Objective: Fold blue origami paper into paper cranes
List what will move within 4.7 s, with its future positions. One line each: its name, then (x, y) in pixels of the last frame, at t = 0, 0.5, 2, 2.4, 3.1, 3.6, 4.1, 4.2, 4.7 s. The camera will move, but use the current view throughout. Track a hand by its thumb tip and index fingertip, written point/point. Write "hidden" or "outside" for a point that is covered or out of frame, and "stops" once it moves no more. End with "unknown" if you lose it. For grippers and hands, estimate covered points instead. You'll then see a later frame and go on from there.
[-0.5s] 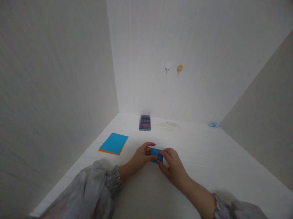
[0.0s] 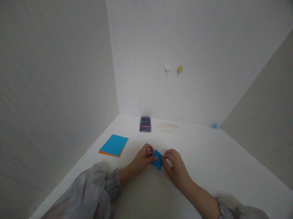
left hand: (159, 158)/(153, 152) (158, 160)/(154, 152) (156, 159)/(154, 153) (157, 158)/(154, 151) (157, 159)/(157, 152) (157, 160)/(154, 151) (158, 165)/(154, 151) stops

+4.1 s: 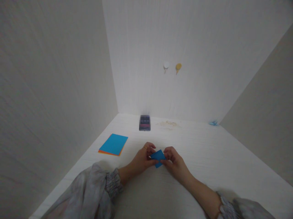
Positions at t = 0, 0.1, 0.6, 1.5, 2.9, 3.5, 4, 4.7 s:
left hand: (159, 163)/(155, 149) (159, 163)/(155, 149) (159, 163)/(154, 149) (158, 159)/(155, 153) (156, 162)/(157, 161) (157, 159)/(157, 152) (158, 156)/(158, 149) (157, 152)/(157, 151)
right hand: (162, 160)/(164, 154) (162, 160)/(163, 154) (161, 160)/(163, 154) (162, 161)/(163, 156) (162, 161)/(158, 162) (161, 160)/(159, 163) (161, 161)/(158, 160) (160, 161)/(154, 159)

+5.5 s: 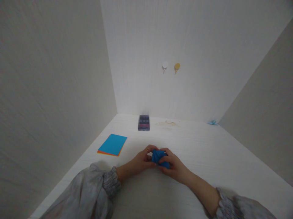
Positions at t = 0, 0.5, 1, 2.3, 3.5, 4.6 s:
partly folded blue origami paper: (160, 158) (157, 155) (156, 153) (154, 148) stops
left hand: (157, 167)/(158, 152) (158, 162)/(153, 151) (156, 157)/(151, 145) (154, 151)/(148, 140) stops
right hand: (160, 168)/(158, 165) (163, 166)/(159, 162) (159, 159)/(163, 156) (162, 155)/(162, 157) (161, 152)/(162, 159) (160, 153)/(160, 160)

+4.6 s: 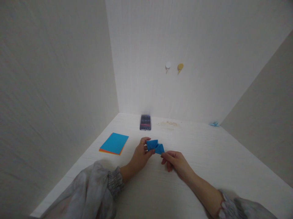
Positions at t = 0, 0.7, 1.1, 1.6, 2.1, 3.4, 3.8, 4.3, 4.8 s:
partly folded blue origami paper: (155, 147) (158, 151) (157, 152) (157, 152) (157, 153) (159, 158) stops
left hand: (155, 150)/(150, 140) (157, 152)/(153, 143) (154, 146)/(151, 142) (156, 148)/(152, 143) (152, 145)/(151, 141) (160, 158)/(156, 145) (159, 153)/(156, 145) (158, 153)/(154, 143) (162, 159)/(157, 145)
right hand: (162, 153)/(162, 161) (161, 158)/(162, 164) (160, 159)/(161, 163) (161, 159)/(161, 163) (161, 162)/(161, 165) (162, 157)/(162, 159) (163, 153)/(161, 159) (163, 161)/(157, 155) (165, 162)/(157, 154)

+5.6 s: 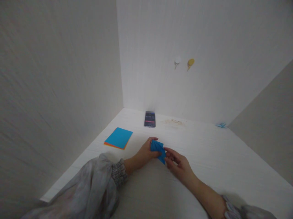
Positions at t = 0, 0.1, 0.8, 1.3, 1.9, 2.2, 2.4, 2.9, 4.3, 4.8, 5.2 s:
left hand: (162, 154)/(157, 140) (162, 153)/(157, 139) (161, 153)/(157, 139) (161, 154)/(159, 142) (161, 148)/(159, 142) (160, 147)/(159, 142) (161, 149)/(160, 144) (163, 153)/(161, 145) stops
right hand: (165, 158)/(163, 149) (167, 157)/(164, 148) (166, 161)/(160, 149) (167, 163)/(159, 154) (166, 164)/(158, 158) (165, 165)/(158, 158) (165, 166)/(159, 158) (164, 166)/(159, 161) (166, 171)/(161, 163) (164, 168)/(160, 167) (164, 173)/(160, 172)

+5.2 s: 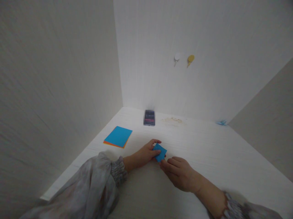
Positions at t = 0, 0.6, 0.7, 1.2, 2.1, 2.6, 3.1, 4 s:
left hand: (163, 152)/(161, 144) (162, 146)/(158, 138) (162, 146)/(159, 138) (162, 151)/(160, 142) (156, 154)/(157, 145) (153, 163)/(166, 158) (158, 173)/(167, 159) (165, 172)/(165, 151)
right hand: (165, 170)/(160, 169) (165, 152)/(164, 165) (162, 153)/(163, 167) (162, 156)/(165, 165) (165, 158)/(169, 165) (167, 159)/(173, 166) (169, 157)/(172, 163) (166, 163)/(161, 148)

